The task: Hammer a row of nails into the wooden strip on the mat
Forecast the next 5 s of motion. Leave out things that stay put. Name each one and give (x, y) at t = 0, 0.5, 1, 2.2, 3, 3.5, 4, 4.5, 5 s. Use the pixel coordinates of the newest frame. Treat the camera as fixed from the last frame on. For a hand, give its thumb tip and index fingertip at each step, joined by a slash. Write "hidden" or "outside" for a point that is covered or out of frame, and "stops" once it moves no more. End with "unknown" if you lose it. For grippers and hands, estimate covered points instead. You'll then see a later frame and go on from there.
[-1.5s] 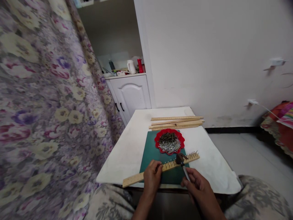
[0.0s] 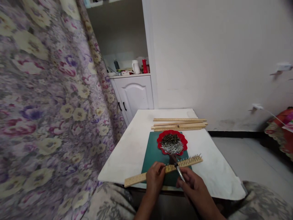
claw hammer: (180, 174) (192, 173) (196, 172) (196, 177) (195, 177) (194, 178) (179, 179) (175, 180) (182, 178)
metal nail: hidden hidden hidden (185, 186) (164, 168) stops
left hand: (163, 167)/(165, 169) (162, 155)/(164, 155) (164, 147)/(166, 149) (186, 195)/(183, 189) (164, 170)/(165, 172) (165, 169)/(167, 171) (164, 170)/(167, 172) (163, 170)/(165, 174) (165, 170)/(167, 171)
right hand: (178, 180)/(175, 172) (191, 178)/(187, 173) (195, 176)/(191, 171) (191, 180)/(190, 172) (192, 181)/(189, 174) (191, 182)/(189, 175) (176, 186)/(172, 178) (173, 187)/(170, 179) (180, 184)/(177, 175)

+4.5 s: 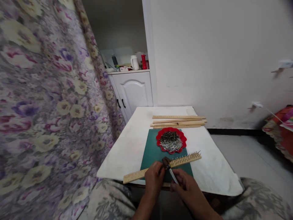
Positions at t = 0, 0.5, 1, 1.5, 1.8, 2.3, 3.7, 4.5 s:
claw hammer: (174, 177) (182, 175) (199, 173) (205, 154) (202, 145) (205, 146) (198, 155) (195, 159)
wooden strip studded with nails: (163, 167) (163, 167) (164, 166) (170, 164) stops
metal nail: hidden hidden hidden hidden hidden hidden (189, 157) (190, 164)
left hand: (162, 167)/(164, 171) (164, 167)/(166, 168) (161, 170)/(162, 165) (164, 168)/(164, 162) (169, 148)/(171, 147) (180, 142)/(179, 142) (188, 155)/(183, 155) (191, 166)/(191, 169)
right hand: (172, 184)/(169, 176) (179, 181)/(176, 172) (197, 177)/(193, 170) (202, 154)/(199, 150) (199, 143)/(195, 140) (202, 144)/(199, 143) (194, 155)/(191, 149) (193, 159)/(188, 155)

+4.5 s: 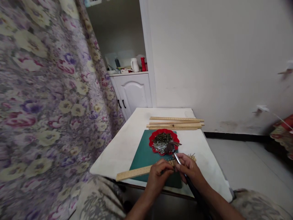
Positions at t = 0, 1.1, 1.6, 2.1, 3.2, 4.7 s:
claw hammer: (179, 163) (176, 165) (163, 171) (162, 172) (184, 159) (162, 175)
wooden strip studded with nails: (151, 169) (151, 169) (151, 169) (151, 169) (156, 168) (157, 169)
metal nail: (174, 167) (154, 166) (154, 166) (154, 167) (155, 166) hidden
left hand: (174, 170)/(175, 173) (153, 165)/(154, 167) (154, 165)/(154, 169) (153, 166)/(154, 170) (154, 167)/(156, 167) (153, 166)/(154, 171)
right hand: (176, 163)/(173, 158) (174, 166)/(172, 161) (159, 174)/(158, 168) (159, 175)/(158, 169) (182, 159)/(179, 152) (159, 176)/(158, 172)

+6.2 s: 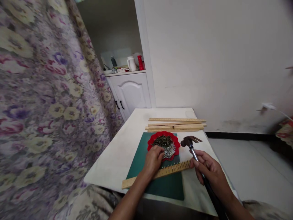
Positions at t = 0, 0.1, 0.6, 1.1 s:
left hand: (163, 153)/(165, 152) (165, 150)/(167, 149) (168, 151)/(168, 153) (168, 155)/(168, 159)
right hand: (195, 159)/(191, 153) (194, 159)/(191, 154) (193, 159)/(190, 154) (186, 162)/(186, 154)

